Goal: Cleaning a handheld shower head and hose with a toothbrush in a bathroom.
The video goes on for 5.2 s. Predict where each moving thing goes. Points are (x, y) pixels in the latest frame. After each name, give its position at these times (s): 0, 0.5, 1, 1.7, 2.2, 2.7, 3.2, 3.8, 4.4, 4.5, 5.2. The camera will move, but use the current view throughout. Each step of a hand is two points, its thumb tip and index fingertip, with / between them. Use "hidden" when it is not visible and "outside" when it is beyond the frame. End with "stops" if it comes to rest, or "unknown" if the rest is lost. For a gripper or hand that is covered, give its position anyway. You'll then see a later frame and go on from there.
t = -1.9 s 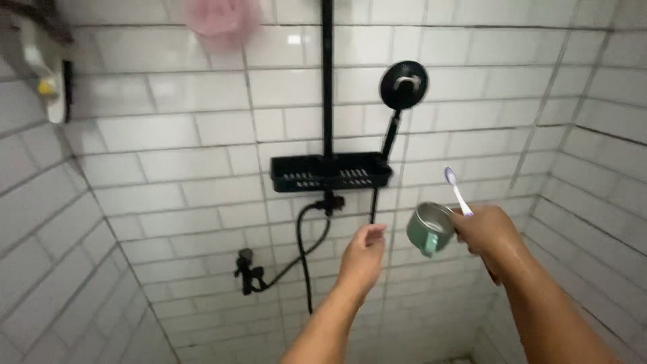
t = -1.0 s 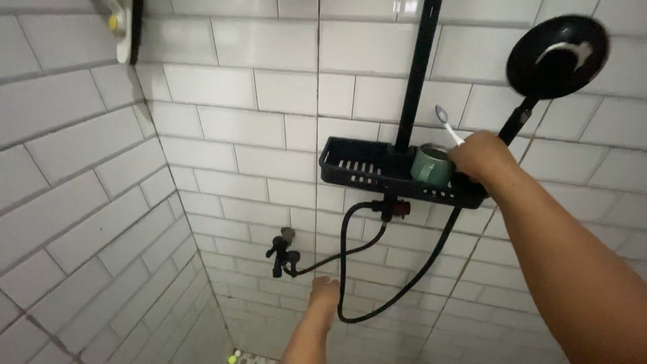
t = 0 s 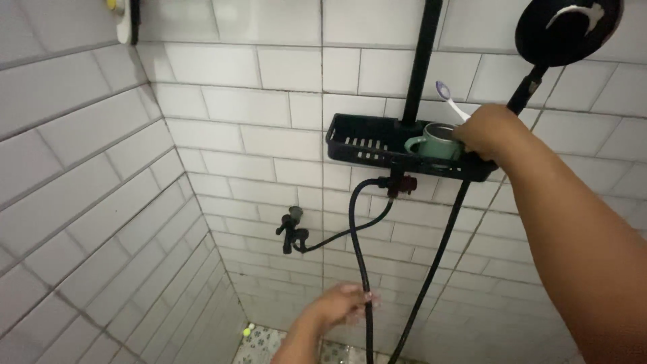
green mug: (441, 143) (420, 140) (428, 135) (360, 137) (374, 133) stops
purple and white toothbrush: (460, 112) (439, 107) (452, 96) (383, 108) (406, 120) (400, 116) (387, 120) (294, 248) (273, 267) (278, 264) (274, 291)
black shower hose: (370, 354) (330, 353) outside outside outside (279, 362) outside outside outside outside outside
left hand: (370, 295)/(375, 300) (340, 272)/(353, 278) (303, 249)/(319, 252) (231, 249)/(275, 245) (221, 242)/(261, 238) (221, 248)/(253, 250) (223, 253)/(263, 250) (215, 268)/(247, 264) (207, 262)/(241, 264) (208, 265)/(242, 266) (164, 278)/(250, 269)
right hand: (454, 137)/(469, 150) (437, 130)/(452, 136) (447, 129)/(457, 129) (376, 123)/(388, 130) (423, 124)/(416, 127) (401, 117)/(410, 124) (408, 109)/(417, 110) (318, 262)/(316, 266) (292, 281)/(302, 296) (300, 274)/(304, 285) (290, 289)/(309, 308)

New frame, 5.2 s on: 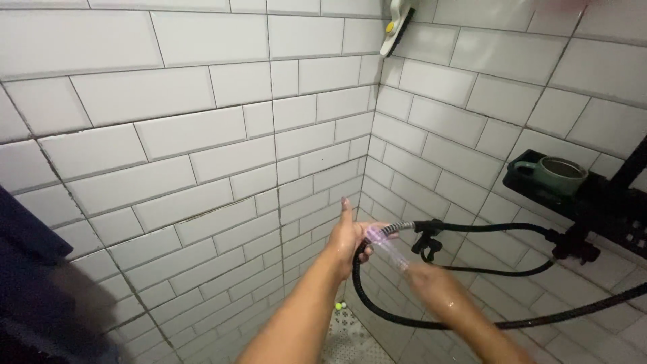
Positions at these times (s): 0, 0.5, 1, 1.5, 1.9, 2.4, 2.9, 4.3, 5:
purple and white toothbrush: (395, 258) (418, 244) (424, 246) (422, 250) (402, 253) (395, 250) (406, 248) (393, 243) (401, 238)
black shower hose: (404, 321) (405, 310) (403, 299) (403, 303) (402, 313) (405, 323) (406, 319) (411, 332) (405, 324)
left hand: (345, 200)/(391, 228) (360, 205)/(395, 230) (388, 243)/(387, 213) (389, 238)/(385, 213) (385, 238)/(394, 229) (372, 229)/(383, 228) (352, 214)/(377, 216) (363, 230)/(369, 227) (359, 226)/(355, 229)
right hand: (409, 263)/(415, 288) (430, 258)/(429, 282) (428, 262)/(426, 287) (424, 266)/(421, 290) (417, 267)/(417, 289) (407, 265)/(407, 286) (416, 264)/(416, 281) (406, 258)/(403, 277) (401, 259)/(398, 276)

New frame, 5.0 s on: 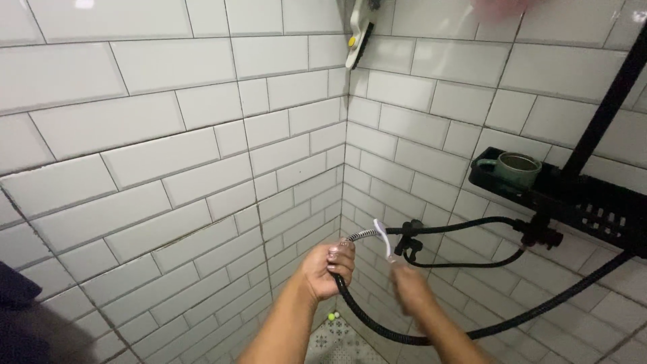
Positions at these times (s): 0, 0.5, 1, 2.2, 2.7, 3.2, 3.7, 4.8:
purple and white toothbrush: (388, 249) (394, 246) (381, 257) (394, 246) (398, 251) (390, 255) (404, 248) (379, 249)
black shower hose: (399, 338) (403, 335) (384, 320) (388, 300) (385, 300) (381, 313) (390, 315) (396, 324)
left hand: (345, 240)/(341, 245) (348, 238)/(341, 242) (353, 244)/(359, 258) (355, 242)/(354, 233) (352, 244)/(363, 232) (354, 237)/(356, 227) (348, 218)/(351, 231) (349, 228)/(338, 238)
right hand: (391, 269)/(390, 287) (397, 266)/(397, 285) (399, 273)/(399, 291) (404, 261)/(405, 286) (409, 262)/(418, 290) (397, 268)/(397, 297) (407, 266)/(406, 285) (389, 258)/(389, 286)

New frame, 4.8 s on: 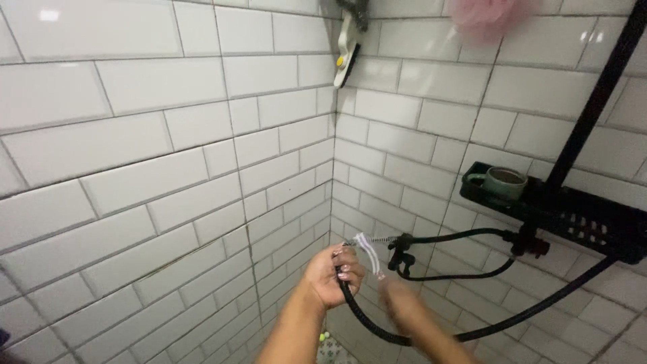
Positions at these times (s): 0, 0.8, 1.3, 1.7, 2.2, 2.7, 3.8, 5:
purple and white toothbrush: (375, 264) (387, 256) (405, 259) (477, 203) (516, 182) (436, 264) (498, 260) (471, 256)
black shower hose: (399, 341) (384, 333) (385, 326) (338, 317) (434, 347) (385, 344) (402, 348) (399, 349)
left hand: (347, 244)/(336, 255) (338, 244)/(336, 257) (340, 230)/(340, 245) (355, 251)/(362, 259) (405, 255)/(402, 266) (376, 256)/(386, 259) (379, 248)/(395, 258) (388, 254)/(394, 261)
right hand: (385, 272)/(387, 301) (392, 268)/(393, 287) (414, 269)/(413, 291) (493, 232)/(480, 230) (537, 186)/(543, 186) (450, 277)/(445, 288) (501, 272)/(494, 273) (457, 276)/(448, 277)

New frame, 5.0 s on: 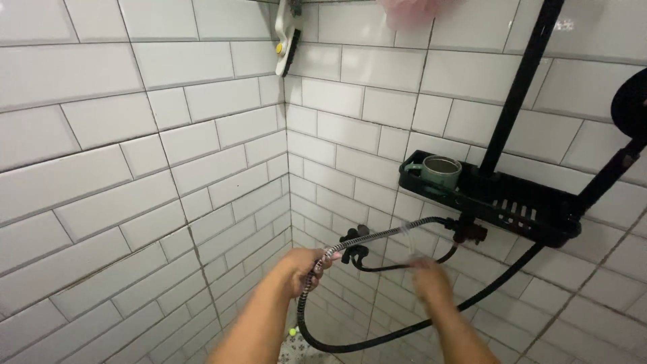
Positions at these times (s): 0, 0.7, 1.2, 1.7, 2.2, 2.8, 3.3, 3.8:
purple and white toothbrush: (413, 249) (362, 261) (388, 236) (351, 267) (353, 262) (345, 263) (385, 254) (427, 240)
black shower hose: (336, 349) (328, 337) (330, 338) (333, 329) (333, 330) (329, 336) (328, 329) (337, 355)
left hand: (329, 251)/(334, 259) (328, 253)/(331, 260) (329, 264)/(326, 265) (325, 254)/(320, 250) (322, 255)/(315, 248) (320, 256)/(312, 239) (322, 252)/(314, 235) (363, 250)/(369, 266)
right hand: (399, 269)/(393, 270) (370, 277)/(363, 281) (384, 244)/(373, 260) (364, 288)/(363, 298) (363, 277)/(365, 291) (352, 275)/(357, 291) (392, 267)/(391, 267) (428, 251)/(422, 274)

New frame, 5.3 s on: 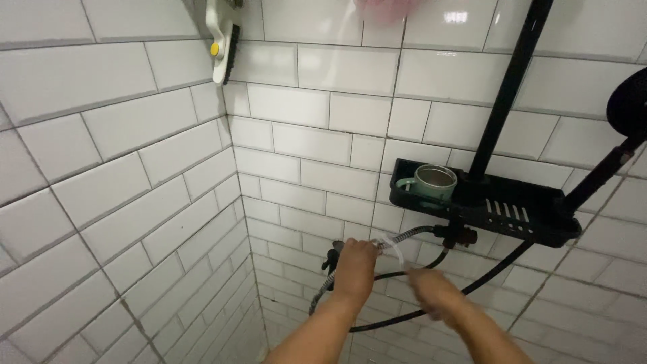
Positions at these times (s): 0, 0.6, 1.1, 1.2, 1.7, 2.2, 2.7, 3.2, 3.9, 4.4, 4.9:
purple and white toothbrush: (400, 260) (416, 266) (452, 261) (449, 237) (400, 260) (405, 254) (362, 278) (391, 268) (348, 295) (342, 294) (305, 307)
black shower hose: (362, 328) outside outside outside outside outside outside outside outside stops
left hand: (373, 266)/(378, 253) (376, 257)/(385, 271) (374, 260)/(378, 273) (369, 258)/(373, 274) (350, 260)/(355, 279) (341, 264)/(341, 280) (327, 263)/(332, 280) (311, 275)/(320, 291) (299, 284)/(309, 302) (291, 290)/(298, 309) (262, 291)/(282, 304)
right hand: (405, 274)/(404, 291) (422, 282)/(425, 304) (472, 263)/(477, 265) (469, 246)/(471, 250) (425, 264)/(423, 263) (421, 259)/(419, 254) (387, 271)/(384, 260) (401, 281)/(401, 296) (365, 311)/(362, 332) (356, 306)/(356, 326) (327, 315)/(333, 325)

